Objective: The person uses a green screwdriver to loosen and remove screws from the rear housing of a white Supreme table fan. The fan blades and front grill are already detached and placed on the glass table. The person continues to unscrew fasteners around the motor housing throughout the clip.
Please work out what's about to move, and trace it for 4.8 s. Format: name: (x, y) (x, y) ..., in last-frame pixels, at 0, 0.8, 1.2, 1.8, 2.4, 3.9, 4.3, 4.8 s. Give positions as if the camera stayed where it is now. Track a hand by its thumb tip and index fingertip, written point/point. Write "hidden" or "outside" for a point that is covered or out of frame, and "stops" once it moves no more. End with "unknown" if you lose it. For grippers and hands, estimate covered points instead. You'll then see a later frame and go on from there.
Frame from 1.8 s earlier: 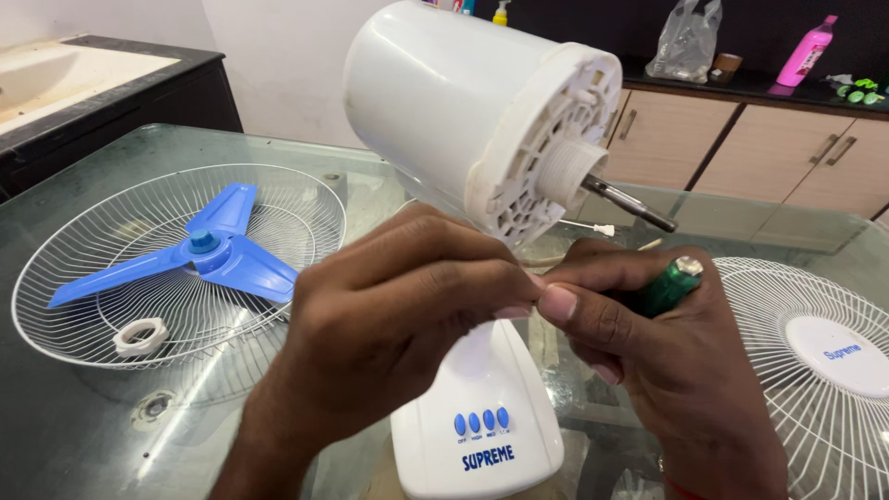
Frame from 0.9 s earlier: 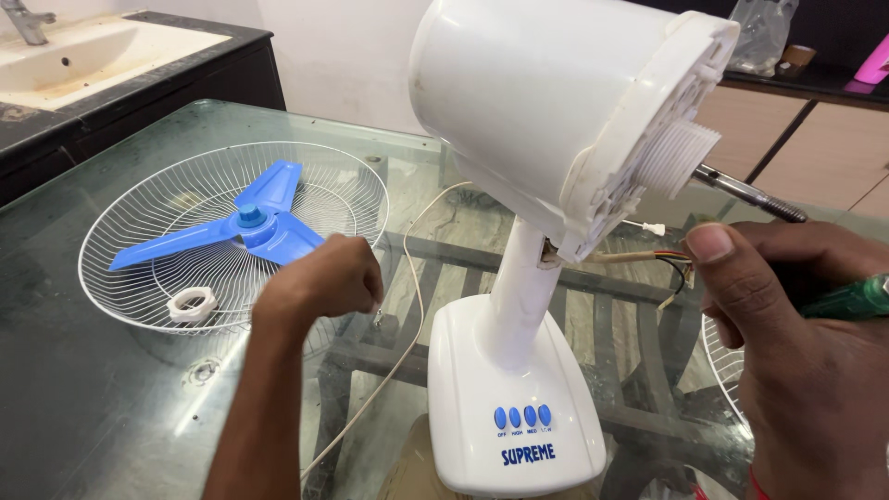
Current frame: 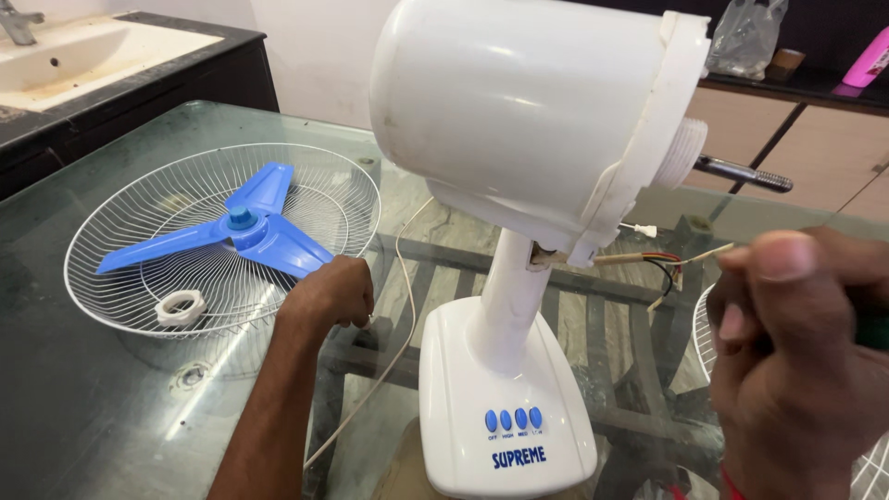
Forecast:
green screwdriver: (872, 331) outside (866, 305) (708, 374) (877, 333) (800, 384) (780, 364) (738, 337)
white table fan motor head: (535, 118) (523, 129) (531, 116) (601, 118) (611, 124) (617, 130) stops
left hand: (353, 321)/(358, 317) (459, 272)/(422, 189) (566, 327)/(414, 159) (520, 236)/(515, 153) (510, 239)/(496, 113) (597, 284)/(505, 94) (609, 274)/(516, 101) (585, 229)/(516, 111)
right hand: (773, 256)/(745, 286) (806, 210)/(792, 208) (754, 200)/(769, 187) (609, 289)/(632, 250) outside (755, 345)/(783, 303) (725, 322)/(763, 293) (684, 294)/(733, 270)

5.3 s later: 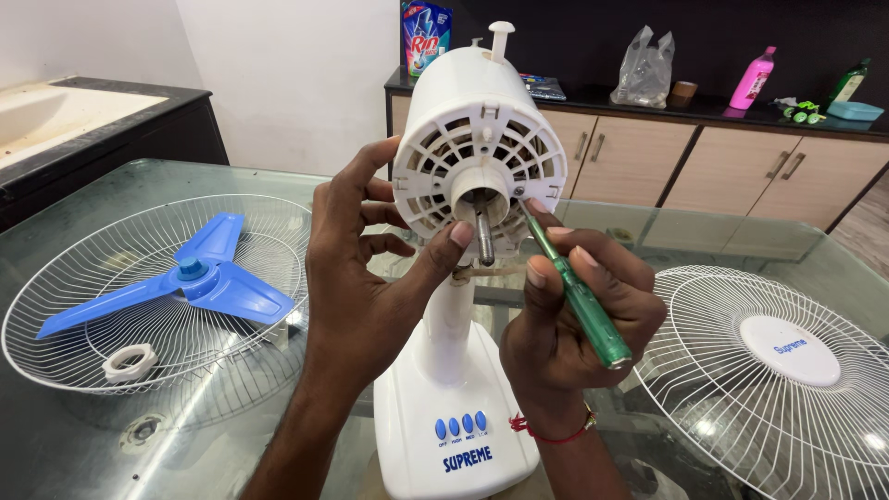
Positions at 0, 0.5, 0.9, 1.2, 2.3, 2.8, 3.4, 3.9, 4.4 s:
green screwdriver: (579, 299) (572, 292) (560, 293) (551, 294) (545, 299) (550, 290) (549, 281) (560, 273) (557, 268)
left hand: (468, 232)/(398, 145) (466, 231)/(396, 143) (466, 235)/(396, 142) (467, 235)/(395, 143) (467, 235)/(395, 143) (452, 253)/(395, 146) (463, 248)/(393, 143) (501, 267)/(380, 133) (509, 242)/(392, 124)
right hand: (539, 273)/(582, 256) (530, 267)/(577, 256) (518, 269)/(571, 259) (507, 264)/(557, 255) (497, 260)/(546, 254) (517, 254)/(603, 312) (529, 297)/(579, 293) (527, 281)/(595, 301) (542, 298)/(581, 271)

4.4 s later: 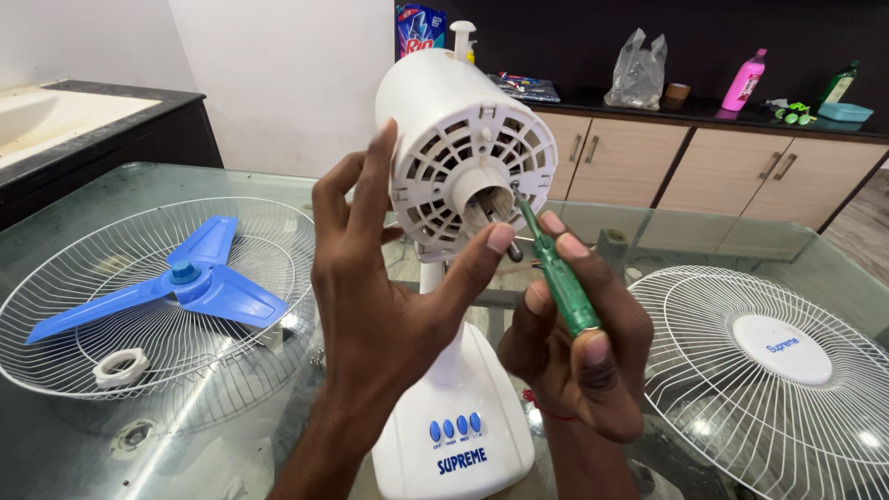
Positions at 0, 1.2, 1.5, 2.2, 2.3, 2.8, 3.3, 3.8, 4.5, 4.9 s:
green screwdriver: (554, 268) (548, 277) (545, 284) (547, 279) (551, 277) (552, 278) (556, 282) (559, 267) (561, 262) (570, 252)
left hand: (507, 243)/(390, 126) (515, 269)/(397, 136) (512, 259)/(392, 126) (504, 257)/(386, 127) (503, 253)/(385, 127) (498, 259)/(386, 126) (497, 259)/(385, 125) (525, 256)/(396, 140) (532, 263)/(397, 132) (544, 265)/(397, 131)
right hand: (539, 298)/(577, 271) (539, 301)/(587, 272) (541, 318)/(578, 266) (531, 319)/(587, 296) (521, 282)/(585, 316) (596, 331)/(569, 249) (603, 333)/(568, 255) (545, 312)/(590, 323) (608, 276)/(593, 320) (653, 230)/(591, 252)

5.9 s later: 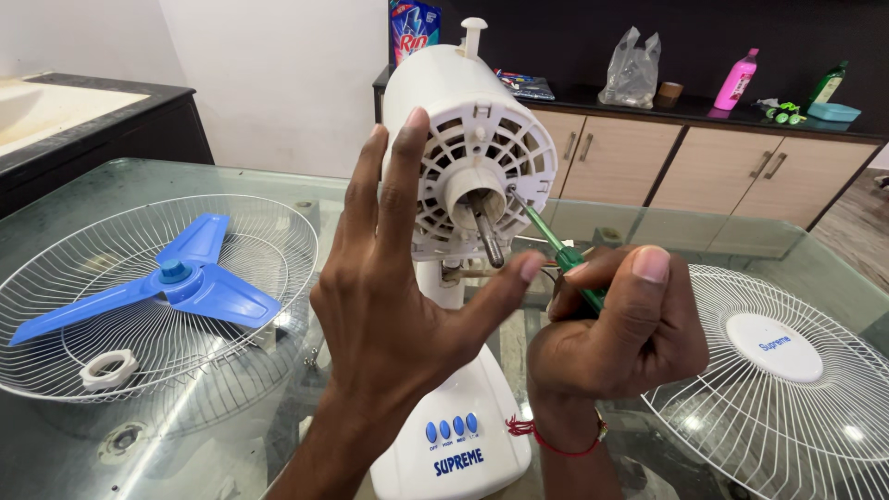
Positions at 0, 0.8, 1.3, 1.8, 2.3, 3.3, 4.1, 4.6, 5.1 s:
green screwdriver: (571, 262) (554, 256) (588, 277) (574, 281) (565, 284) (580, 280) stops
left hand: (536, 258)/(407, 126) (523, 249)/(384, 132) (517, 248)/(365, 121) (505, 251)/(369, 123) (501, 249)/(370, 124) (520, 262)/(383, 129) stops
right hand: (666, 254)/(581, 288) (599, 225)/(574, 235) (551, 228)/(524, 265) (527, 243)/(532, 292) (521, 254)/(538, 286) (542, 241)/(551, 270) (535, 257)/(538, 239) (544, 241)/(550, 231) (542, 229)/(602, 279)

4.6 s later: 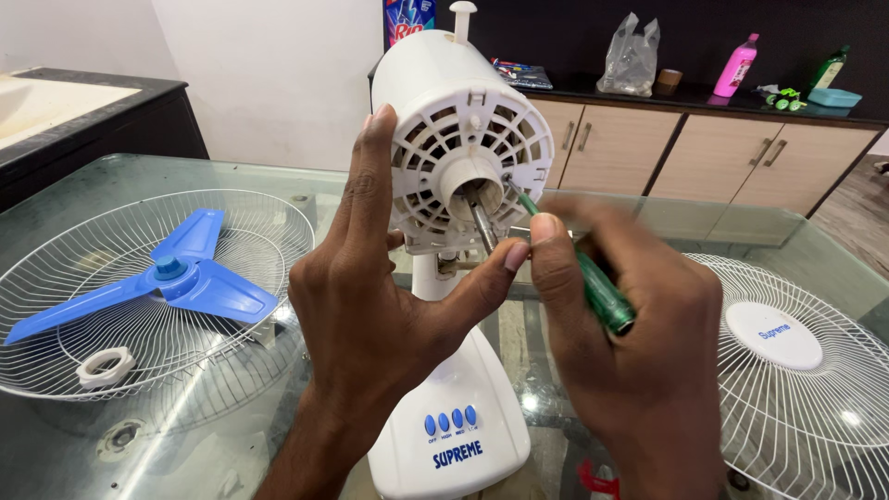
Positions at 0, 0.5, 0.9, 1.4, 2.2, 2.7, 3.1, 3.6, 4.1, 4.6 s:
green screwdriver: (586, 272) (583, 271) (583, 267) (609, 270) (612, 255) (578, 266) (577, 276) (579, 265) (587, 272) (589, 269)
left hand: (519, 248)/(377, 120) (516, 252)/(376, 118) (518, 255)/(379, 113) (519, 258)/(379, 112) (525, 260)/(381, 117) (519, 257)/(377, 113) (521, 264)/(380, 115) (522, 267)/(382, 121) stops
right hand: (542, 229)/(549, 219) (541, 217)/(602, 268) (533, 233)/(606, 257) (561, 240)/(630, 252) (570, 236)/(650, 259) (535, 257)/(613, 272) (544, 266)/(574, 252) (545, 256)/(646, 310) (556, 273)/(657, 326) (558, 265)/(654, 321)

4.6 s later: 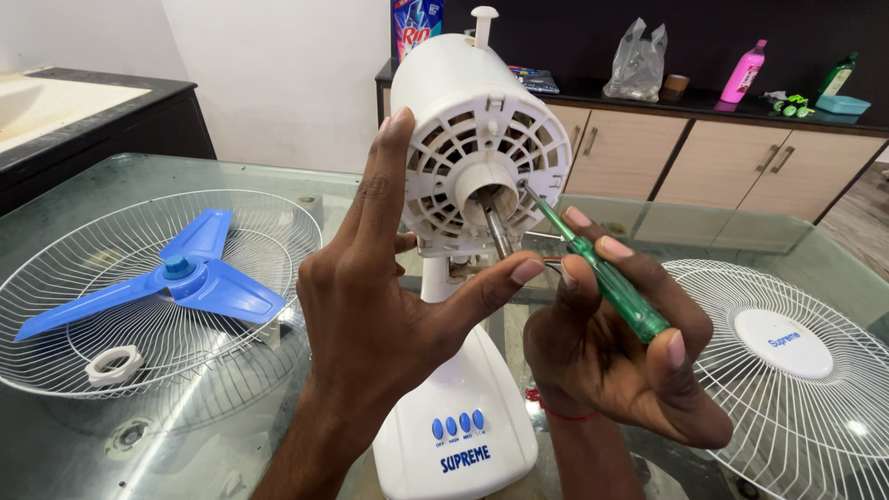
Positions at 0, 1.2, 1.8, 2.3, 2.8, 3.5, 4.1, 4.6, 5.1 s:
green screwdriver: (601, 269) (588, 271) (569, 283) (577, 277) (572, 279) (580, 273) stops
right hand: (569, 265)/(667, 321) (558, 271)/(653, 322) (537, 290)/(591, 248) (546, 277)/(633, 324) (534, 283)/(612, 294) (551, 277)/(640, 324) (559, 274)/(655, 323) (558, 275)/(646, 319) (555, 274)/(643, 311)

